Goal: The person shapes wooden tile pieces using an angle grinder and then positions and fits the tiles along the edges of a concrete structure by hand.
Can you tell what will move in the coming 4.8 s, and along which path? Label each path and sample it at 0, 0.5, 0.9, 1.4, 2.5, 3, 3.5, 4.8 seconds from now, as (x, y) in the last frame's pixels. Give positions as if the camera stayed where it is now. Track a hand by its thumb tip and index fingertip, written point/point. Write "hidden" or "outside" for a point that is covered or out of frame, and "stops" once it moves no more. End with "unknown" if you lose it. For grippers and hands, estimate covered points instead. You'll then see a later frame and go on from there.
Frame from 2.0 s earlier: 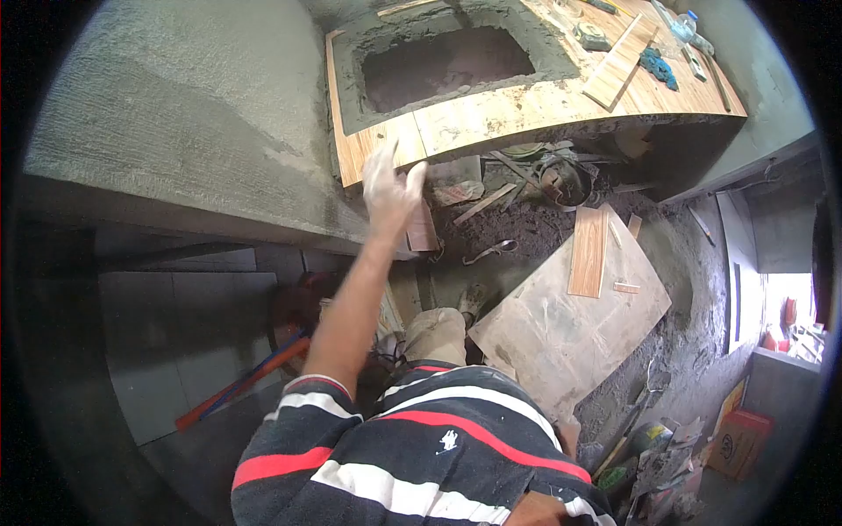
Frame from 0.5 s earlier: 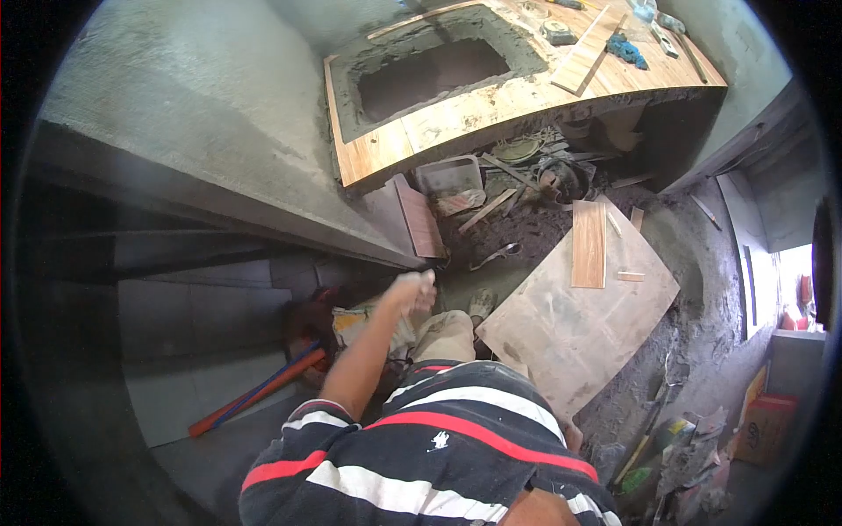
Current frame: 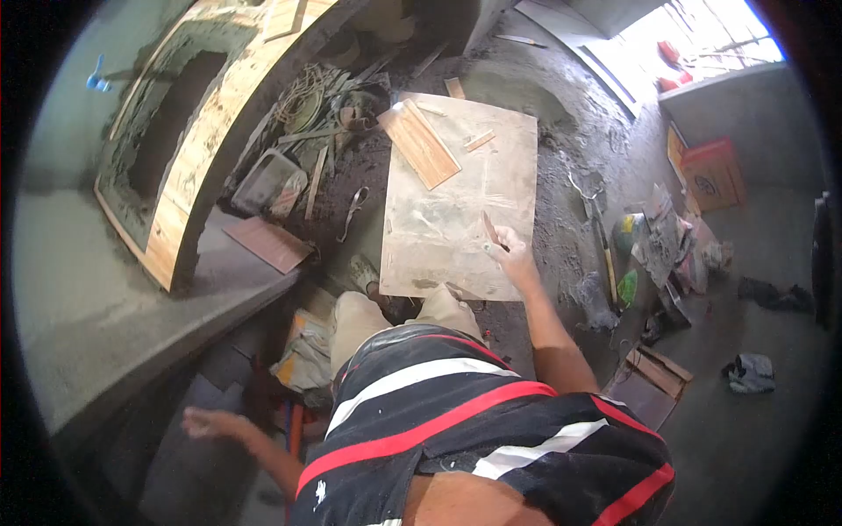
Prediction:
short narrow wood-grain tile strip: (492, 231) (408, 186) (348, 177) (303, 171) (98, 155) (93, 161) (92, 171) (94, 169)
left hand: (187, 409)/(186, 418) (108, 375)/(89, 426) (108, 370)/(90, 429) (108, 369)/(91, 432) (124, 374)/(128, 399) (108, 213)/(98, 219) (117, 219)/(104, 223) (115, 222)/(102, 223)
right hand: (489, 247)/(492, 233) (408, 204)/(417, 184) (358, 197)/(366, 177) (321, 193)/(320, 170) (106, 150)/(102, 148) (98, 154)/(97, 156) (100, 162)/(99, 161) (105, 154)/(101, 153)

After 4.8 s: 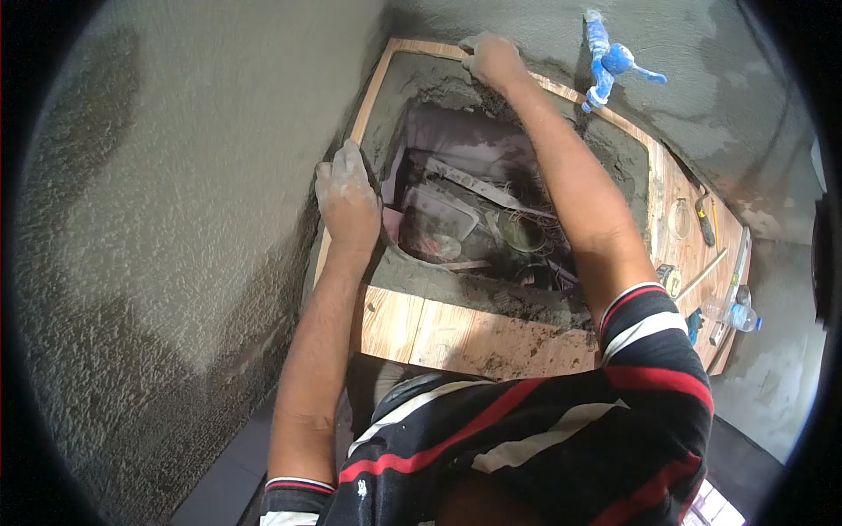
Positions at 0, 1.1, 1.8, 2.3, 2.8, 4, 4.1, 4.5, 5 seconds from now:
left hand: (358, 177)/(348, 143) (356, 187)/(350, 146) (358, 178)/(351, 146) (361, 180)/(354, 145) (370, 182)/(357, 155) (390, 297)/(361, 264) (383, 271)/(348, 239) (386, 198)/(352, 172) (387, 193)/(351, 171)
right hand: (463, 61)/(461, 45) (475, 66)/(480, 48) (483, 59)/(481, 47) (451, 58)/(457, 40) (492, 119)/(497, 85) (546, 417)/(553, 401) (537, 410)/(550, 394) (513, 344)/(544, 319) (628, 364)/(642, 361)

